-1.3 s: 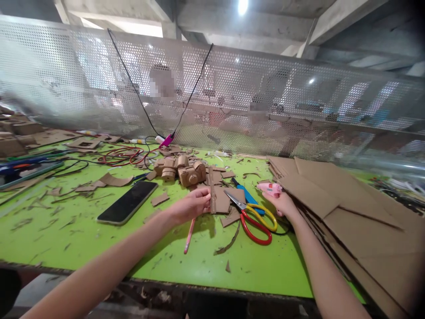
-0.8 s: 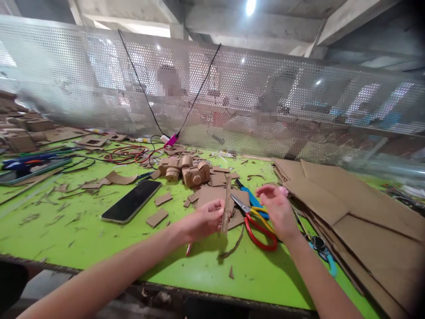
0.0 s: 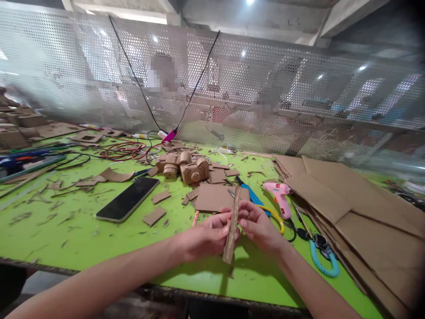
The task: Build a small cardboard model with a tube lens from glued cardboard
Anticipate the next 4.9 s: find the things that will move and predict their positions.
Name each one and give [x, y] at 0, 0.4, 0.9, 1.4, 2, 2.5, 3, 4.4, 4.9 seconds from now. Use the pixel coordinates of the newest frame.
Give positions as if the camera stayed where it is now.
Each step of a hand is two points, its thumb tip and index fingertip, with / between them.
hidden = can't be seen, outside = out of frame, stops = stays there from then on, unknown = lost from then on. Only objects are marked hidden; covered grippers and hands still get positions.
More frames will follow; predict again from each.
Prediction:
cardboard camera model: [195, 171] [195, 171] [195, 171] [195, 171] [193, 173] [218, 197] [223, 198] [223, 196] [225, 191]
narrow cardboard strip: [232, 225] [234, 227] [258, 197] [251, 200] [251, 203] [246, 193] [233, 207] [226, 205] [224, 205]
left hand: [230, 231]/[237, 228] [231, 234]/[238, 230] [225, 209]/[220, 213] [197, 182]/[192, 171] [197, 183]/[196, 168] [216, 202]/[217, 182] [220, 216]/[227, 198] [222, 208]/[220, 203] [223, 210]/[221, 207]
right hand: [240, 224]/[235, 212] [238, 228]/[232, 213] [261, 199]/[262, 193] [254, 202]/[254, 196] [254, 203]/[253, 196] [256, 201]/[247, 195] [248, 210]/[236, 206] [235, 211]/[227, 201] [229, 219]/[226, 198]

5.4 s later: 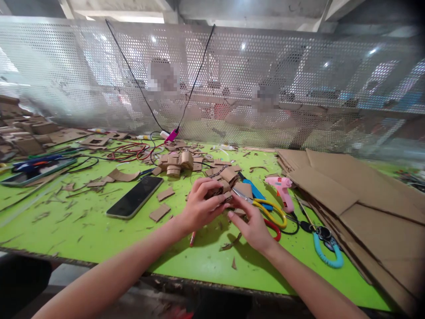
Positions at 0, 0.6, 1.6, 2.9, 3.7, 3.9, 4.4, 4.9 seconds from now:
cardboard camera model: [221, 185] [226, 192] [227, 192] [229, 195] stops
left hand: [226, 204]/[227, 200] [223, 211]/[236, 203] [227, 219]/[236, 208] [231, 216]/[229, 213] [231, 218]/[230, 217] [231, 219]/[231, 217] [232, 219]/[234, 216] [232, 217]/[236, 214]
right hand: [229, 213]/[227, 192] [232, 201]/[235, 201] [236, 202]/[244, 200] [235, 210]/[238, 205] [238, 208]/[243, 206] [239, 208]/[244, 207] [240, 208]/[244, 206] [235, 206]/[245, 208]

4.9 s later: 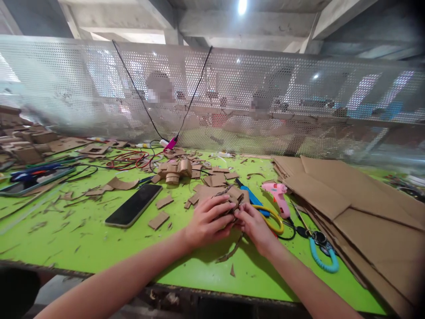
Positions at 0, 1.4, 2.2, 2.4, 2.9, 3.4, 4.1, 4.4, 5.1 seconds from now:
cardboard camera model: [228, 200] [223, 197] [224, 200] [228, 207] [226, 211] [227, 206] [234, 234] [234, 237] [225, 207]
left hand: [230, 223]/[233, 220] [221, 206]/[223, 196] [224, 212]/[219, 194] [221, 224]/[227, 200] [222, 231]/[228, 211] [222, 227]/[228, 203] [223, 246]/[233, 229] [224, 250]/[231, 235] [225, 225]/[229, 205]
right hand: [233, 211]/[243, 214] [229, 217]/[227, 205] [237, 208]/[237, 186] [242, 211]/[238, 186] [242, 215]/[236, 194] [243, 212]/[239, 191] [241, 219]/[231, 205] [240, 221]/[231, 205] [236, 216]/[234, 193]

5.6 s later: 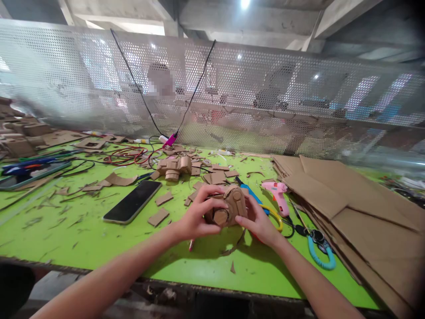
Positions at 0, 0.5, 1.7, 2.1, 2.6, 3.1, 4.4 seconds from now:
cardboard camera model: [225, 207] [227, 201] [231, 210] [231, 205] [230, 204] [219, 186] [231, 202]
left hand: [222, 223]/[227, 210] [223, 214]/[221, 182] [225, 231]/[229, 213] [224, 226]/[225, 193] [224, 225]/[223, 186] [218, 195]/[213, 181] [227, 221]/[220, 181]
right hand: [235, 218]/[234, 193] [237, 212]/[238, 189] [239, 219]/[237, 196] [235, 221]/[235, 194] [237, 212]/[232, 195] [248, 199]/[243, 188] [238, 214]/[241, 189]

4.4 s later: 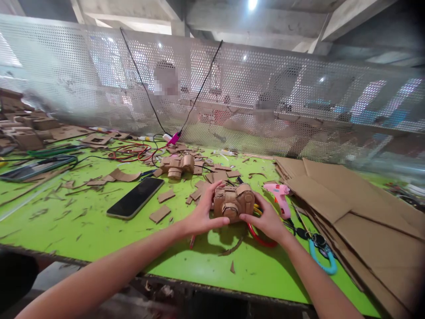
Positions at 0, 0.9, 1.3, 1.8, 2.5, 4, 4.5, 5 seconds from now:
cardboard camera model: [233, 202] [223, 191] [212, 180] [186, 158] [179, 153] hidden [198, 163] [212, 175]
red and yellow scissors: [258, 221] [258, 221] [258, 221] [258, 221] [258, 221] [246, 219] [251, 227] [247, 225]
left hand: [229, 220]/[223, 180] [222, 196]/[215, 182] [208, 177]/[206, 176] [175, 155]/[181, 153] [163, 150]/[171, 149] unknown
right hand: [239, 214]/[243, 189] [254, 199]/[255, 197] [248, 205]/[246, 204] [220, 229]/[216, 226] [213, 238]/[214, 215] [235, 203]/[240, 194] [240, 199]/[239, 192] [298, 191]/[303, 199]

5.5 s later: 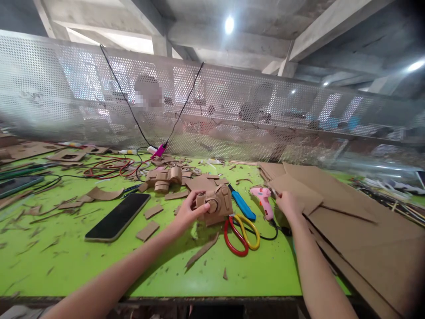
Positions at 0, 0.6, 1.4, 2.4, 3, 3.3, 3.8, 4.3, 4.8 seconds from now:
slim yellow utility knife: [276, 196] [274, 193] [243, 228] [228, 210] [230, 199] [237, 192] [243, 189] [239, 198] [246, 220]
left hand: [210, 204]/[207, 194] [211, 210]/[209, 200] [216, 215]/[214, 197] [212, 207]/[209, 197] stops
right hand: [279, 197]/[278, 199] [283, 184]/[282, 171] [227, 213]/[228, 211] [238, 205]/[232, 191] [231, 207]/[237, 195] [244, 193]/[238, 195] [245, 196]/[241, 191] [240, 205]/[235, 189] [242, 208]/[238, 213]

